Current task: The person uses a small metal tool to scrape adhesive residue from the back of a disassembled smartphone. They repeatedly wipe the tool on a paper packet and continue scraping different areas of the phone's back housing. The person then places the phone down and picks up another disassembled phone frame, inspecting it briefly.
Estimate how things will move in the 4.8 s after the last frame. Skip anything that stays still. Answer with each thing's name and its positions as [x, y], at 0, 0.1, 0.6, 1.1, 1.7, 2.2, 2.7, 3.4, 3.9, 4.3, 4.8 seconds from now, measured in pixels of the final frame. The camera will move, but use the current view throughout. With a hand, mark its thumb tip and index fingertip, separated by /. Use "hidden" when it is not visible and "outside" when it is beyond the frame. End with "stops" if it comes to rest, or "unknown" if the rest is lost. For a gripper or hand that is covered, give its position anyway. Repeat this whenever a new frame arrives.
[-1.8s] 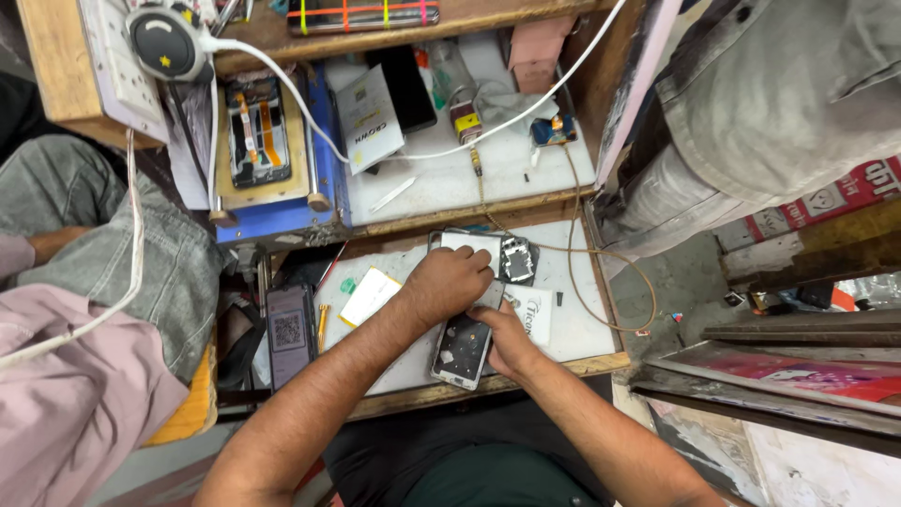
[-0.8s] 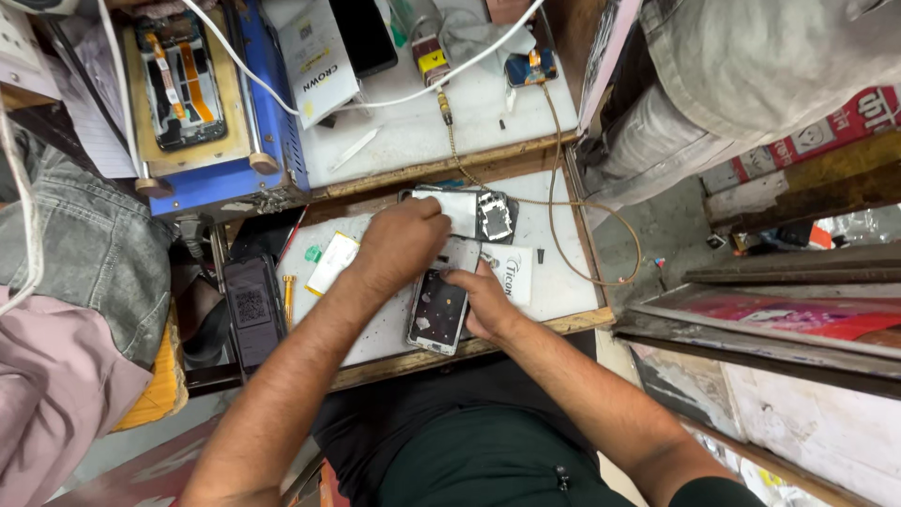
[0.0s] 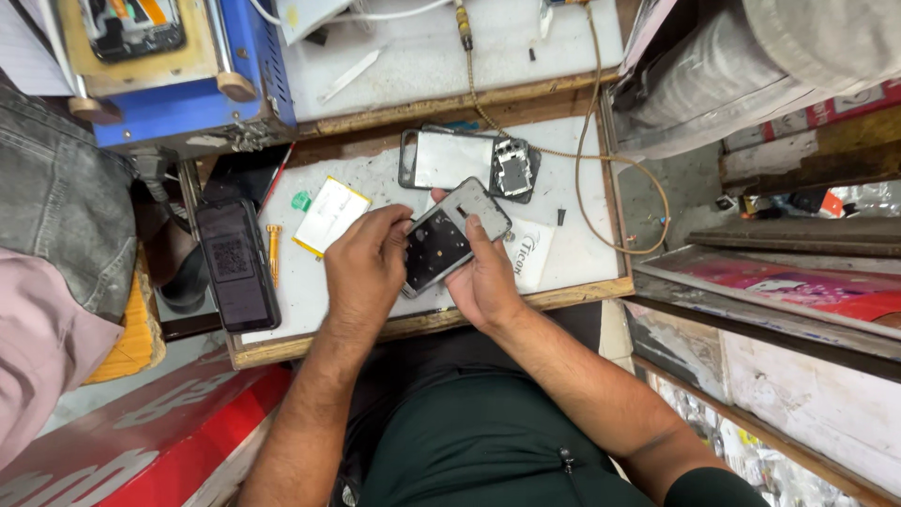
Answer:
grey phone frame with black panel: [450, 237] [456, 243] [474, 233] [477, 234] [478, 235] [477, 235] [468, 235] [472, 238] [471, 233] [452, 238] [420, 261]
small metal scraping blade: [411, 223] hidden hidden hidden hidden hidden [413, 202] hidden hidden hidden hidden
white Ticon paper packet: [524, 253] [524, 253] [524, 253] [524, 253] [524, 253] [524, 253] [524, 253] [524, 253] [524, 253] [524, 253] [448, 313]
left hand: [402, 222]/[408, 202] [416, 239]/[428, 218] [474, 207]/[475, 196] [474, 205]/[470, 192] [482, 218]/[479, 207] [472, 198]/[471, 188] [467, 215]/[466, 205] [474, 210]/[471, 201] [472, 196]/[470, 195] [424, 219]/[422, 211] [400, 234]/[400, 230]
right hand: [471, 219]/[447, 196] [471, 234]/[458, 207] [468, 249]/[454, 231] [465, 248]/[448, 237] [461, 248]/[455, 246] [462, 245]/[445, 226] [475, 240]/[465, 202] [481, 238]/[473, 200] [480, 237]/[473, 197] [488, 235]/[477, 201] [487, 266]/[472, 230]

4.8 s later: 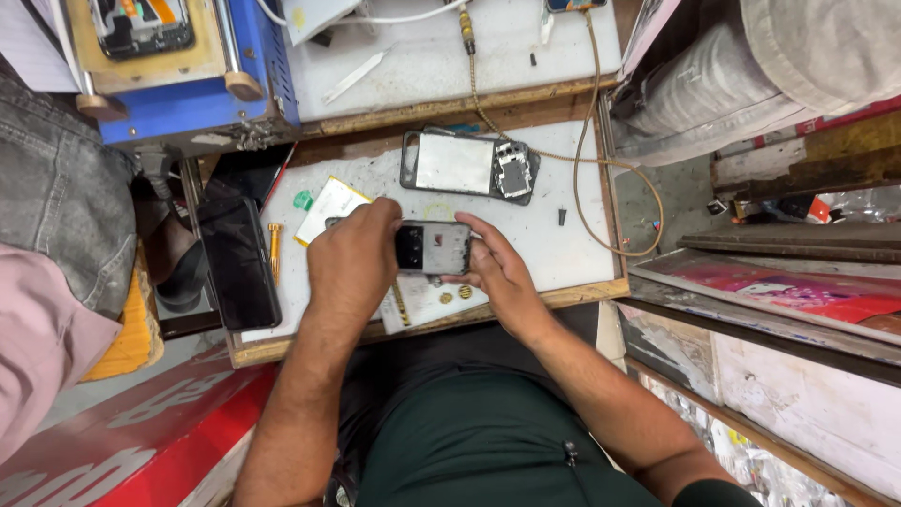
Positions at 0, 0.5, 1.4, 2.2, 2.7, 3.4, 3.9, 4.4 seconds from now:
grey phone frame with black panel: [408, 246] [440, 246] [441, 248] stops
small metal scraping blade: hidden [381, 211] [402, 192] hidden hidden [357, 205] hidden hidden
left hand: [390, 220]/[390, 216] [379, 214]/[378, 202] [398, 196]/[399, 190] [403, 197]/[405, 194] [402, 197]/[406, 194] [358, 201]/[360, 191] [397, 208]/[399, 197] [404, 200]/[402, 193]
right hand: [472, 253]/[459, 219] [479, 277]/[471, 249] [474, 276]/[464, 253] [474, 276]/[463, 254] [473, 276]/[462, 255] [482, 275]/[471, 247] [478, 283]/[468, 262] [477, 283]/[470, 259]

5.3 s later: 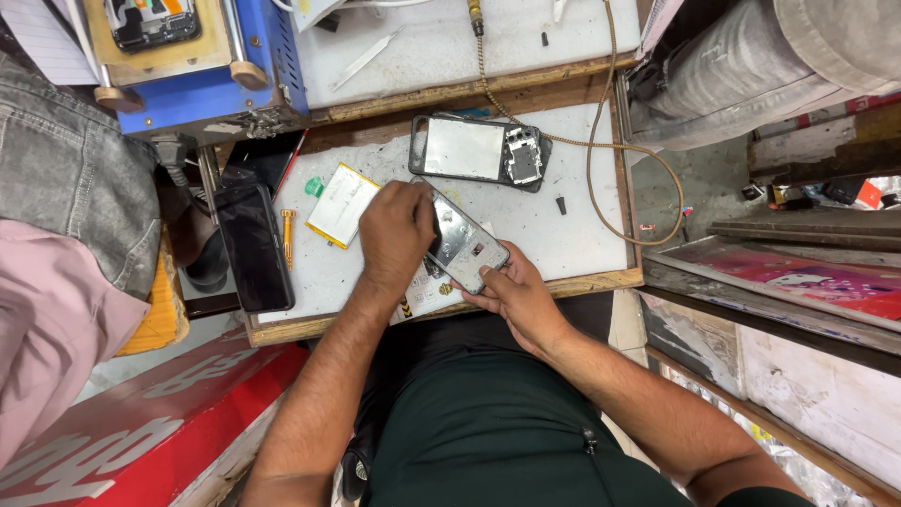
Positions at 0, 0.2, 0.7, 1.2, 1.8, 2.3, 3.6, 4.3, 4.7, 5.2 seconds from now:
grey phone frame with black panel: [455, 238] [454, 237] [453, 236] [443, 226] [440, 204] [437, 203] [437, 207] [440, 205] [452, 217] [443, 213]
left hand: [421, 191]/[422, 185] [419, 189]/[419, 181] [442, 210]/[446, 205] [470, 234]/[471, 228] [496, 223]/[492, 217] [500, 225]/[497, 218] [500, 221]/[495, 218] [480, 210]/[476, 212] [448, 192]/[447, 194] [479, 214]/[474, 209]
right hand: [483, 267]/[477, 243] [484, 268]/[479, 244] [481, 266]/[476, 242] [483, 271]/[477, 241] [488, 241]/[476, 222] [486, 242]/[475, 224] [491, 241]/[479, 225] [489, 242]/[481, 216] [488, 242]/[480, 217] [488, 244]/[480, 224]

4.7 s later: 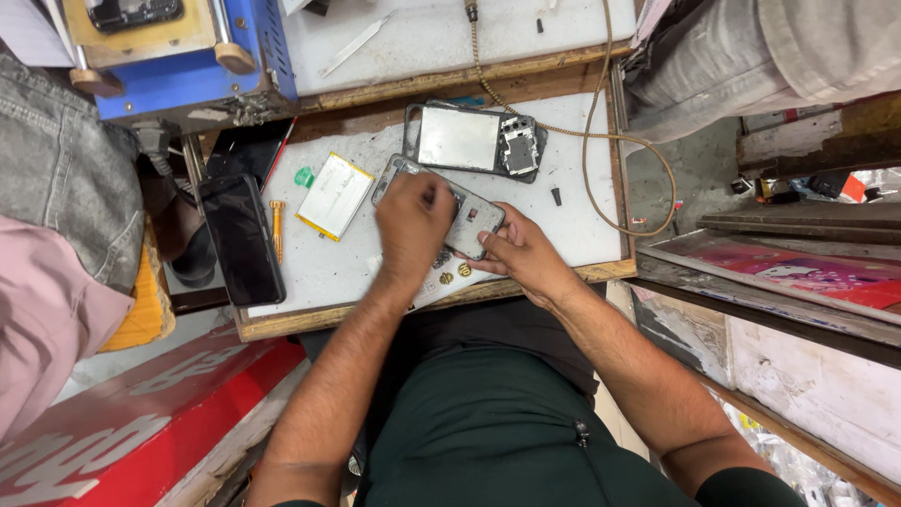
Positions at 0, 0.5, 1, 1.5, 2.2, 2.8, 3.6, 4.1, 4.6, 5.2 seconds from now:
grey phone frame with black panel: [446, 208] [437, 205] [435, 207] [438, 208] [439, 207] [440, 206] [443, 212] [445, 214] [499, 203] [469, 222]
left hand: [442, 183]/[442, 185] [474, 206]/[468, 201] [466, 202]/[462, 200] [462, 201]/[460, 198] [464, 200]/[460, 198] [452, 193]/[451, 190] [394, 158]/[391, 158] [418, 178]/[414, 175] [369, 241]/[377, 215] [325, 23]/[321, 5]
right hand: [483, 234]/[474, 209] [483, 237]/[474, 216] [482, 236]/[473, 217] [481, 237]/[473, 215] [482, 237]/[474, 212] [482, 236]/[472, 209] [480, 237]/[470, 211] [482, 240]/[471, 213] [550, 225]/[535, 211] [512, 233]/[503, 212]

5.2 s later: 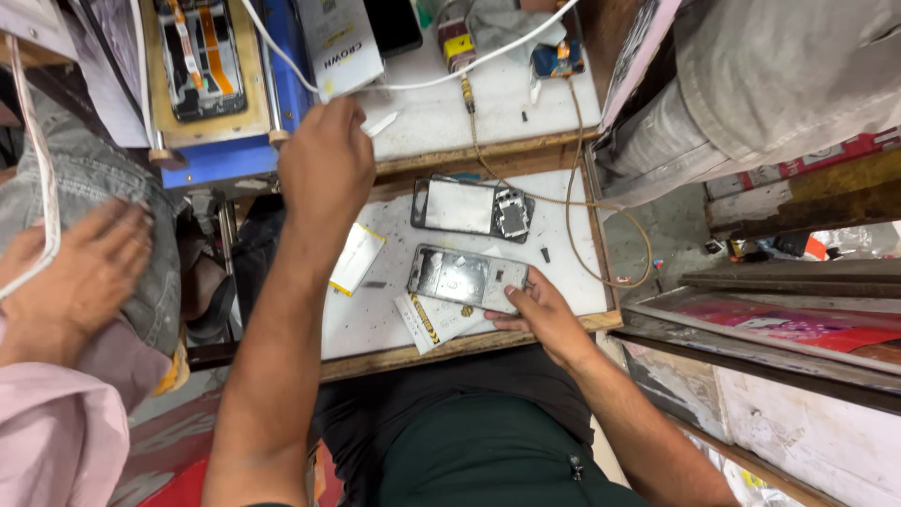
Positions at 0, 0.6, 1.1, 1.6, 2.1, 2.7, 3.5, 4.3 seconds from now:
grey phone frame with black panel: [469, 279] [463, 278] [467, 284] [471, 285] [468, 285] [467, 287] [448, 285] [477, 291]
grey cleaning cloth: [504, 23] [522, 20] [417, 210] [452, 274] [441, 275] [439, 277] hidden hidden
left hand: [357, 119]/[356, 107] [490, 1]/outside [406, 225]/[389, 210] [441, 265]/[450, 255] [429, 263]/[439, 252] [424, 270]/[434, 256] [502, 281]/[507, 269] [475, 268]/[483, 259]

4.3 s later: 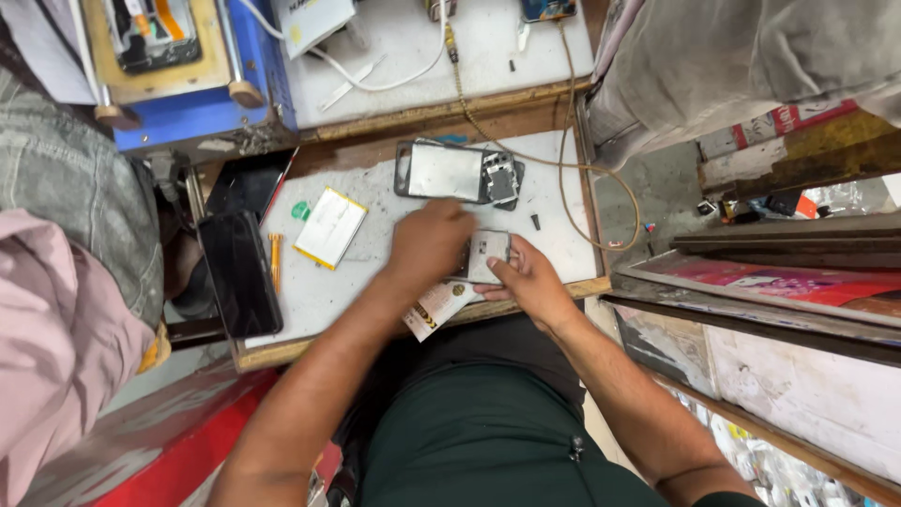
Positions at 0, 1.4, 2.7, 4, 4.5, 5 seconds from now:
grey phone frame with black panel: [463, 255] [448, 273] [437, 241] [442, 255] stops
left hand: [460, 232]/[468, 221] [373, 266]/[375, 251] [415, 301]/[415, 292] [392, 253]/[389, 247] [388, 271]/[397, 250] [399, 260]/[402, 245]
right hand: [490, 259]/[483, 241] [482, 297]/[477, 273] [478, 264]/[472, 234] [480, 279]/[473, 258] stops

